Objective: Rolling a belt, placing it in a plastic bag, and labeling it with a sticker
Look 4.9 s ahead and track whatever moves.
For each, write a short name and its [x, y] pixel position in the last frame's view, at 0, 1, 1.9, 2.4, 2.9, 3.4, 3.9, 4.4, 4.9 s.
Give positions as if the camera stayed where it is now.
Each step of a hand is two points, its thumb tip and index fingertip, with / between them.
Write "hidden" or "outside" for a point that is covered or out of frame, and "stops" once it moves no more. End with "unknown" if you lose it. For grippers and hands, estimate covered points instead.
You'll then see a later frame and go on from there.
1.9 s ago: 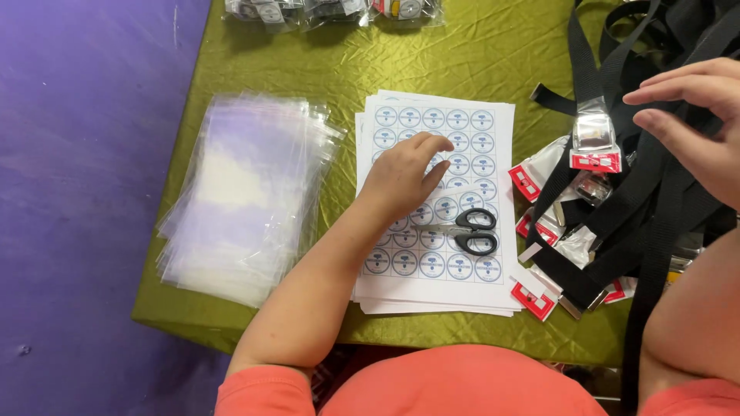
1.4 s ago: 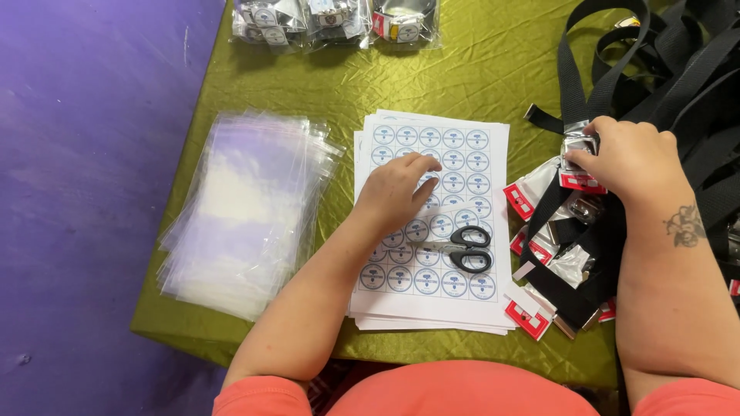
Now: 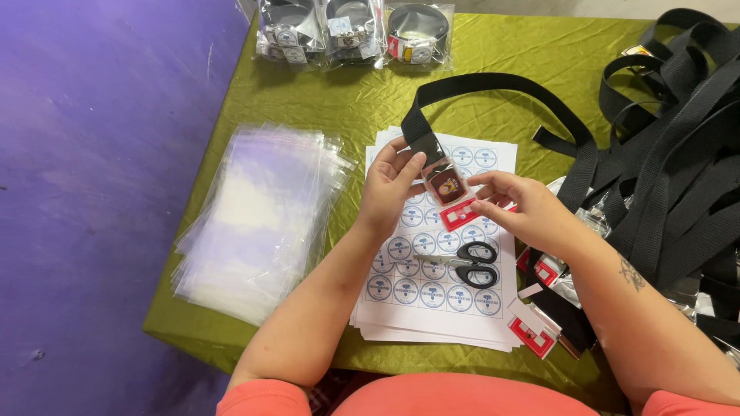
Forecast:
black belt with red-tagged buckle: [491, 81] [492, 202] [494, 200] [480, 182] [485, 188] [469, 181] [452, 168] [475, 230] [445, 236]
left hand: [421, 156]/[422, 140] [458, 207]/[461, 198] [485, 212]/[482, 177] [403, 169]/[414, 167] [466, 186]/[462, 169] [418, 166]/[414, 177] [335, 153]/[347, 157] [477, 219]/[454, 221] [462, 202]/[458, 184]
right hand: [473, 207]/[469, 181] [463, 214]/[471, 206] [517, 204]/[529, 201] [552, 206]/[572, 191] [529, 199]/[544, 190] [541, 197]/[557, 188] [599, 166]/[602, 161] [594, 167]/[573, 171] [562, 173]/[548, 165]

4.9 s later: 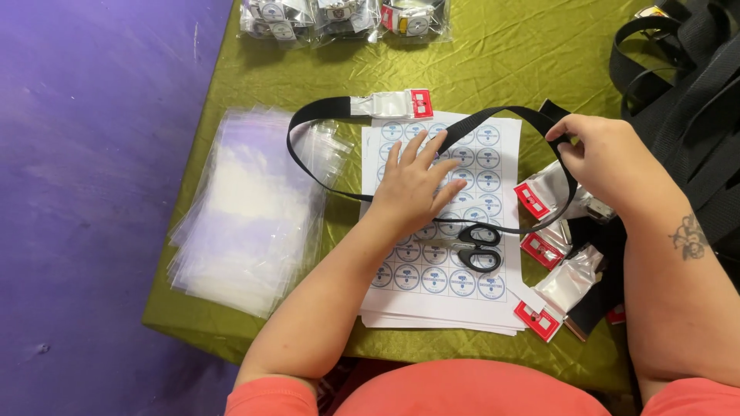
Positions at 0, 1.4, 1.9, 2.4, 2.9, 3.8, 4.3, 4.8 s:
black belt with red-tagged buckle: [445, 220] [441, 176] [447, 179] [476, 160] [450, 162] [449, 162] [444, 161] [436, 160]
left hand: [462, 184]/[457, 165] [431, 184]/[436, 176] [427, 179]/[433, 173] [441, 178]/[488, 151] [437, 180]/[451, 149] [437, 181]/[439, 175] [370, 127]/[350, 102] [349, 150]/[359, 133]
right hand: [567, 151]/[552, 142] [481, 129]/[477, 120] [504, 163]/[496, 149] [488, 174]/[504, 180] [477, 167]/[469, 159] [504, 165]/[498, 165] [488, 189]/[496, 183] [475, 192]/[464, 172]

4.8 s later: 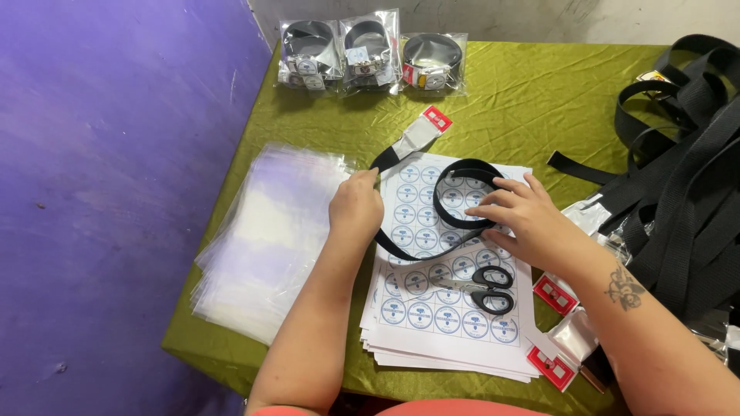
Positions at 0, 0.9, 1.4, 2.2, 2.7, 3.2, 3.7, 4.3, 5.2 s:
black belt with red-tagged buckle: [449, 202] [465, 194] [458, 207] [462, 198] [451, 200] [463, 202] [475, 198] [475, 194] [463, 208]
left hand: [367, 190]/[377, 174] [399, 201]/[402, 169] [415, 193]/[404, 164] [429, 211]/[438, 163] [414, 204]/[402, 157] [422, 191]/[424, 166] [424, 199]/[433, 175] [421, 220]/[437, 195] [396, 203]/[396, 193]
right hand: [485, 234]/[475, 215] [500, 220]/[486, 220] [500, 217]/[501, 224] [488, 222]/[481, 224] [498, 217]/[495, 225] [494, 206]/[516, 183] [468, 235]/[467, 205] [495, 236]/[489, 214] [480, 245]/[495, 228]

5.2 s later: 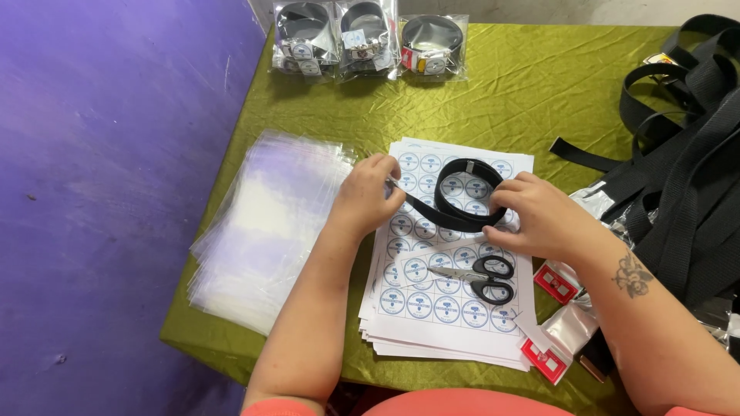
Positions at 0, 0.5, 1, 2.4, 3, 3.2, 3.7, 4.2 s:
black belt with red-tagged buckle: [465, 195] [470, 179] [471, 179] [490, 167] stops
clear plastic bag: hidden hidden hidden [293, 196] [332, 149] [410, 138] [430, 179] [430, 180]
left hand: [396, 191]/[396, 180] [401, 190]/[415, 146] [412, 184]/[420, 168] [328, 176]/[314, 168] [370, 161]/[368, 156] [437, 179]/[442, 176] [504, 241]/[475, 174] [447, 195]/[460, 169]
right hand: [482, 233]/[498, 216] [495, 209]/[483, 202] [518, 191]/[507, 194] [489, 203]/[486, 185] [485, 209]/[486, 181] [481, 196]/[479, 175] [485, 188]/[470, 203] [487, 192]/[473, 173]

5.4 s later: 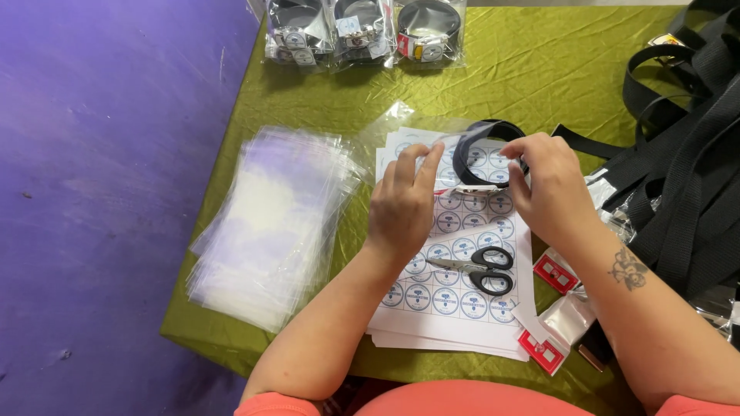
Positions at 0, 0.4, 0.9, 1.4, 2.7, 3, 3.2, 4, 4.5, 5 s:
black belt with red-tagged buckle: [488, 156] [492, 162] [499, 168] [490, 181] [492, 177] [478, 177] [473, 171] [462, 175] [453, 170] [452, 155]
clear plastic bag: [430, 156] [416, 144] [405, 140] [404, 142] [398, 139] [402, 138] [397, 138] [393, 137] [388, 137] [386, 131]
left hand: [421, 176]/[437, 146] [424, 174]/[428, 135] [415, 168]/[418, 129] [416, 172]/[421, 135] [416, 184]/[421, 140] [428, 190]/[432, 144] [427, 190]/[434, 145] [438, 200]/[445, 145] [441, 182]/[443, 148] [448, 184]/[455, 153]
right hand: [510, 166]/[504, 154] [483, 199]/[485, 172] [478, 188]/[446, 197] [517, 200]/[476, 161] [511, 195]/[480, 153] [497, 193]/[467, 148] [482, 191]/[463, 145] [459, 213]/[464, 137] [468, 187]/[463, 153] [468, 165]/[465, 143]

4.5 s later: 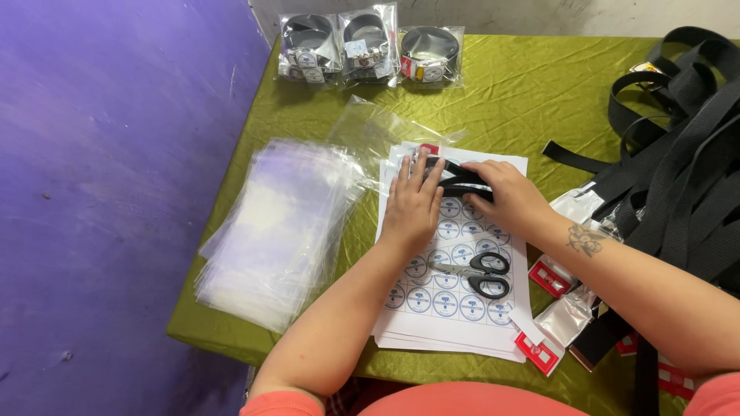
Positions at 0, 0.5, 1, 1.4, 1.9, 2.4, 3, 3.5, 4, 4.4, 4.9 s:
black belt with red-tagged buckle: [453, 179] [452, 166] [445, 169] [437, 163] [431, 174] [429, 175] [428, 170] [421, 162] [425, 174] [423, 166] [411, 156]
clear plastic bag: [393, 148] [391, 142] [389, 136] [387, 141] [381, 149] [375, 132] [391, 134] [388, 135] [403, 170] [404, 166] [387, 141]
left hand: [442, 190]/[444, 159] [449, 192]/[455, 163] [445, 189]/[440, 154] [385, 177]/[351, 182] [401, 163]/[386, 160] [388, 162]/[396, 156] [412, 167]/[410, 161] [407, 159]/[398, 151] [432, 171]/[433, 182] [436, 177]/[441, 182] [337, 167]/[373, 132]
right hand: [468, 197]/[463, 164] [467, 176]/[464, 155] [452, 191]/[456, 151] [451, 182]/[455, 151] [446, 188]/[445, 163] [441, 191]/[439, 164] [438, 196]/[444, 151] [441, 187]/[448, 152] [450, 195]/[447, 167] [453, 188]/[451, 175] [450, 186]/[451, 177]

